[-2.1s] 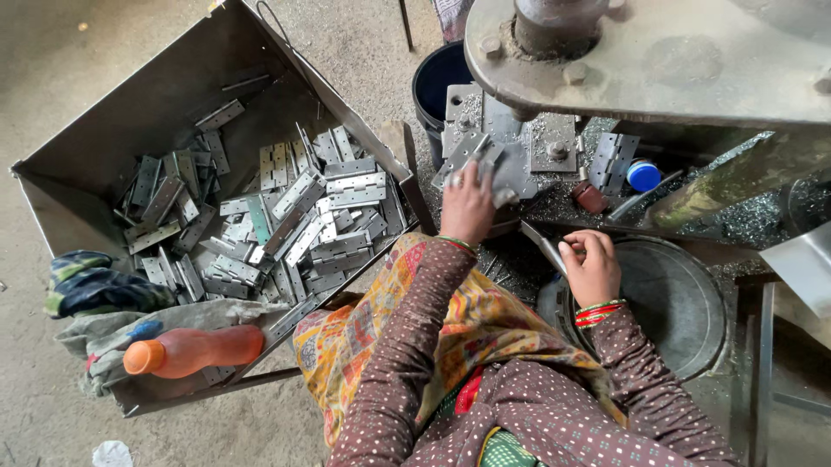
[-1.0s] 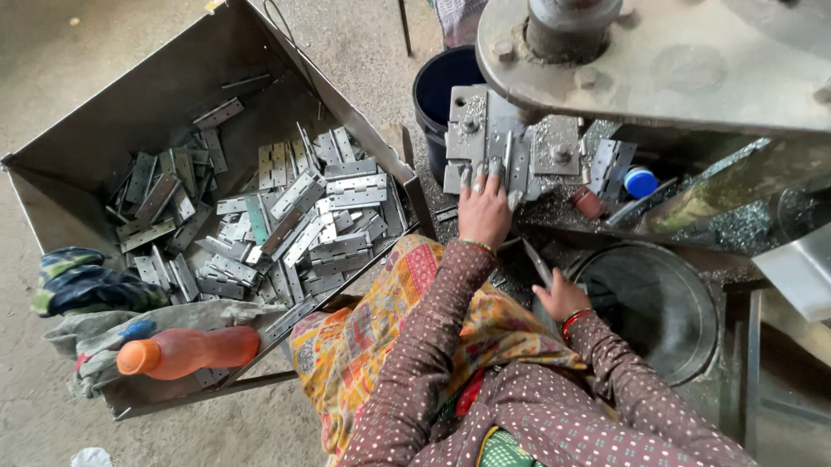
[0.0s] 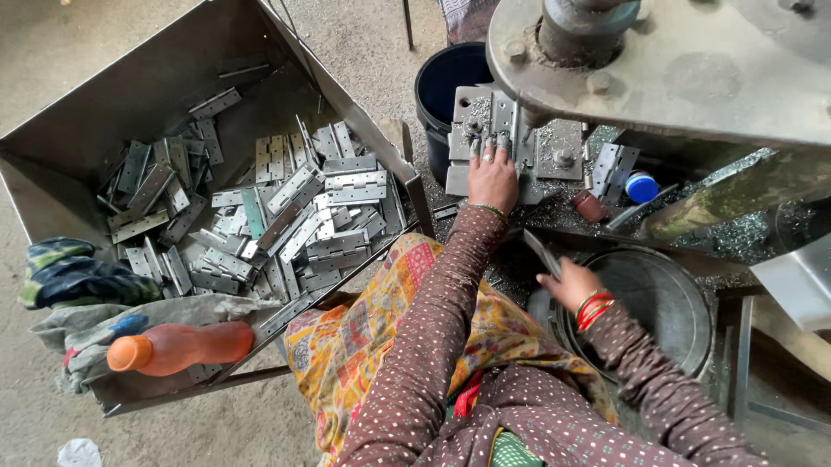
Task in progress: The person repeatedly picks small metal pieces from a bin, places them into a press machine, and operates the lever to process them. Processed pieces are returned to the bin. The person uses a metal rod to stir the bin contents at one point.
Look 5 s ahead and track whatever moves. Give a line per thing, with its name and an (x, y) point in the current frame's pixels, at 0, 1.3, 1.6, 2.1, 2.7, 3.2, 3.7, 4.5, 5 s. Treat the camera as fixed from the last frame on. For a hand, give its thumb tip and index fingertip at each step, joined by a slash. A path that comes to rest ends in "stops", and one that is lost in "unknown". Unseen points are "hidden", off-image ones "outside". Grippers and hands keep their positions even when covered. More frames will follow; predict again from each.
metal press lever handle: (543, 254) (547, 256) (548, 260) (569, 241) (564, 242) (545, 252) (542, 249) (538, 258) (534, 265)
steel butt hinge: (305, 231) (305, 231) (305, 231) (307, 231) (314, 209) (473, 210) (511, 181) (510, 167) (508, 164)
left hand: (508, 170)/(504, 168) (504, 168)/(500, 168) (513, 179)/(507, 170) (345, 230)/(331, 212) (303, 219)/(293, 215) (439, 238)/(432, 218) (502, 228)/(491, 200) (503, 207)/(499, 190) (500, 205)/(497, 191)
right hand: (538, 279)/(561, 274) (542, 279)/(558, 277) (539, 279)/(554, 277) (567, 268)/(584, 268) (559, 269)/(576, 270) (543, 275)/(565, 272) (538, 277)/(564, 268) (536, 282)/(558, 275) (532, 286)/(548, 280)

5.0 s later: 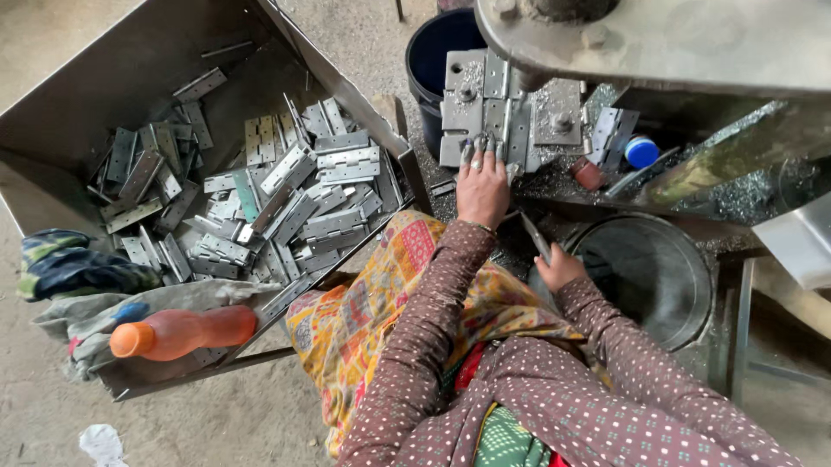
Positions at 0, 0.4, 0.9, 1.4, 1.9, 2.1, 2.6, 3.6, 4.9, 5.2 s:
metal press lever handle: (535, 236) (542, 221) (540, 232) (535, 237) (535, 239) (534, 239) (540, 222) (536, 217) (534, 235) (538, 228)
steel butt hinge: (505, 132) (504, 122) (505, 115) (508, 96) (505, 93) (504, 88) (510, 167) (500, 149) (506, 128) (506, 131)
left hand: (498, 175)/(495, 161) (503, 164)/(496, 149) (499, 163)/(495, 151) (500, 149)/(496, 139) (496, 125)/(493, 119) (495, 128)/(491, 121) (505, 202)/(505, 183) (504, 184)/(489, 158) (500, 172)/(496, 159) (499, 173)/(495, 159)
right hand: (533, 257)/(550, 251) (541, 248)/(564, 242) (538, 252)/(560, 240) (534, 257)/(554, 245) (537, 259)/(556, 245) (533, 257)/(552, 244) (543, 232)/(557, 222) (545, 232)/(556, 222) (532, 253)/(550, 249) (536, 250)/(558, 241)

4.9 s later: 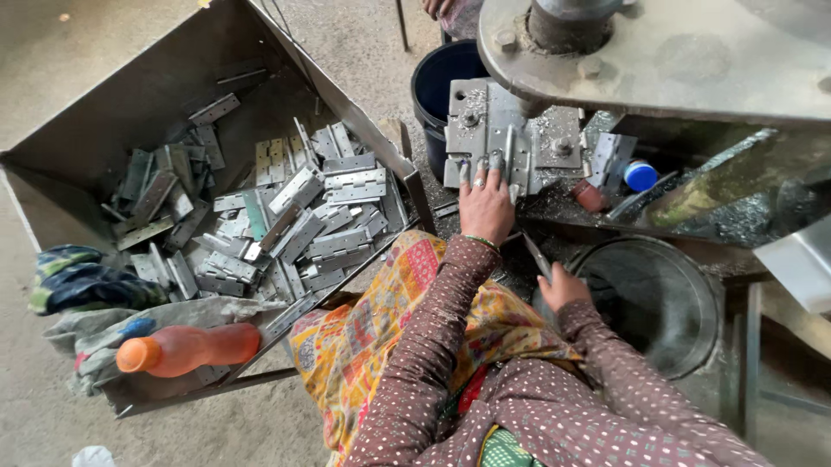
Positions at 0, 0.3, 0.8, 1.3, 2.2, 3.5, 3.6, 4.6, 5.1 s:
metal press lever handle: (538, 257) (541, 250) (536, 259) (539, 258) (537, 261) (582, 236) (582, 238) (544, 243) (544, 241)
steel butt hinge: (509, 153) (509, 155) (506, 139) (510, 124) (508, 115) (506, 102) stops
brownish steel butt hinge: (282, 223) (282, 223) (282, 223) (282, 223) (282, 223) (279, 222) (282, 225) (493, 174) (509, 165)
left hand: (503, 195)/(499, 182) (502, 195)/(498, 182) (501, 177)/(496, 168) (507, 159)/(502, 151) (500, 162)/(496, 163) (283, 235)/(283, 218) (287, 238)/(290, 224) (510, 208)/(479, 173) (509, 196)/(496, 190)
right hand: (536, 275)/(553, 270) (539, 272)/(561, 263) (535, 280)/(553, 269) (539, 274)/(557, 268) (532, 278)/(551, 266) (584, 265)/(606, 260) (582, 265)/(604, 259) (545, 270)/(568, 260) (547, 270)/(570, 258)

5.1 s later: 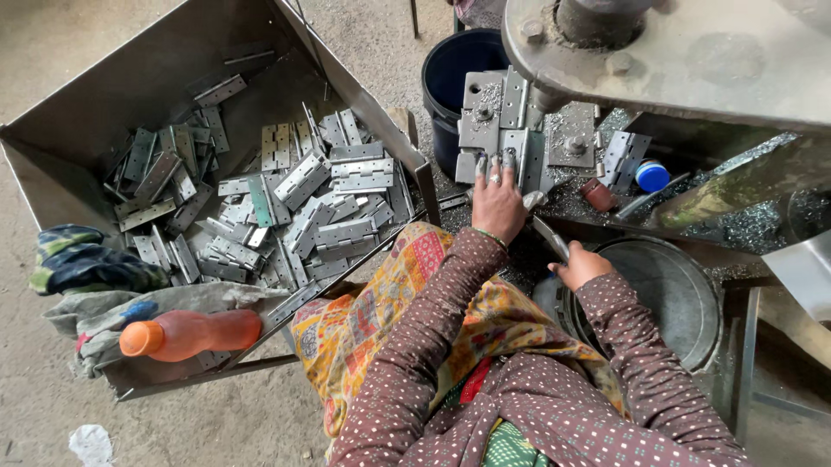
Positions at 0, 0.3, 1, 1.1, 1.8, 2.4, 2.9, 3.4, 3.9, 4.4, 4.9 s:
metal press lever handle: (551, 239) (551, 238) (547, 250) (550, 245) (545, 257) (542, 257) (541, 258) (543, 252) (544, 238) stops
brownish steel butt hinge: (522, 161) (521, 151) (519, 152) (521, 152) (522, 150) (519, 134) (524, 121) (520, 109) (517, 126) (540, 186) (499, 158)
left hand: (519, 193)/(506, 186) (528, 180)/(505, 162) (515, 188)/(504, 180) (515, 189)/(505, 182) (516, 190)/(508, 184) (515, 178)/(507, 175) (516, 162)/(512, 161) (509, 151)/(506, 155) (514, 167)/(506, 172) (524, 199)/(520, 188) (499, 176)/(487, 164)
right hand: (551, 268)/(575, 256) (552, 268)/(576, 257) (549, 277)/(568, 269) (551, 270)/(571, 261) (544, 275)/(564, 261) (541, 277)/(559, 266) (542, 278)/(558, 272) (542, 275)/(563, 268) (554, 251)/(569, 248) (565, 239)/(576, 234) (559, 243)/(567, 241)

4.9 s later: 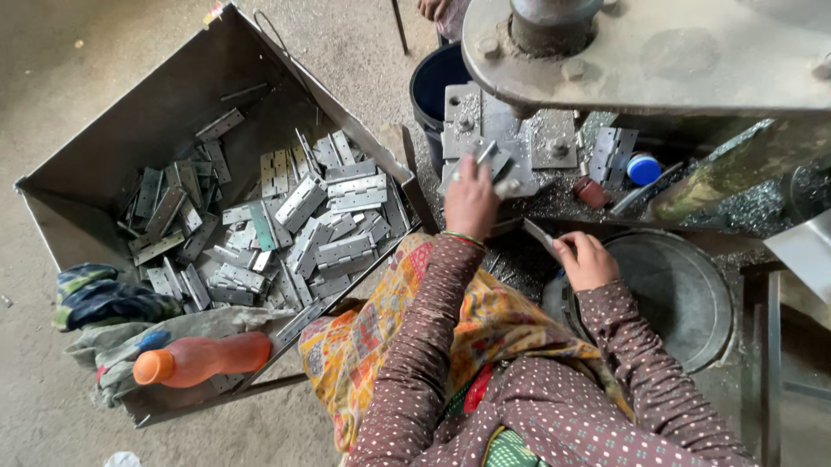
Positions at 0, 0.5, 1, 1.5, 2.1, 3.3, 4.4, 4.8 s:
metal press lever handle: (544, 240) (545, 240) (544, 257) (545, 259) (546, 256) (577, 226) (577, 226) (556, 237)
brownish steel butt hinge: (487, 163) (509, 161) (505, 158) (502, 139) (505, 126) (502, 106) stops
steel butt hinge: (304, 245) (304, 245) (304, 245) (304, 245) (304, 245) (304, 245) (305, 242) (445, 219)
left hand: (490, 182)/(478, 171) (521, 193)/(503, 175) (504, 197)/(498, 184) (501, 177)/(496, 165) (506, 169)/(501, 162) (425, 238)/(401, 218) (309, 249)/(292, 237) (429, 248)/(425, 226)
right hand: (557, 242)/(565, 240) (555, 245)/(566, 242) (540, 277)/(560, 262) (547, 278)/(564, 258) (547, 273)/(566, 264) (579, 257)/(605, 247) (578, 252)/(601, 240) (557, 261)/(581, 251)

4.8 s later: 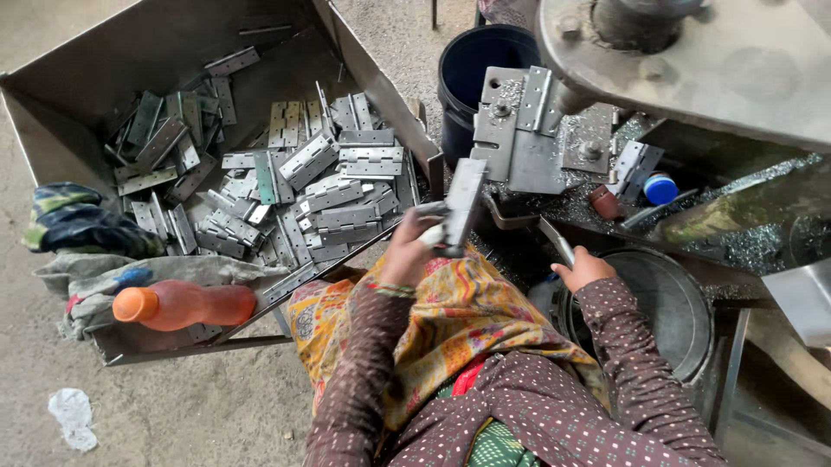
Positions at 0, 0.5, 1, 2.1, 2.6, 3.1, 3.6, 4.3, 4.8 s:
metal press lever handle: (557, 243) (547, 246) (549, 249) (541, 261) (542, 261) (545, 258) (548, 249) stops
steel butt hinge: (461, 205) (527, 163) (534, 159) (533, 137) (538, 124) (535, 110) (534, 127) (507, 156) (528, 173)
left hand: (437, 232)/(437, 209) (506, 214)/(499, 193) (523, 206)/(520, 193) (518, 184)/(515, 172) (523, 168)/(520, 159) (521, 149)/(518, 145) (527, 181)/(520, 173) (531, 177)/(534, 165) (538, 206)/(514, 177)
right hand: (554, 266)/(579, 261) (543, 270)/(567, 264) (544, 274)/(568, 269) (535, 280)/(556, 270) (538, 279)/(556, 273) (539, 277)/(562, 267) stops

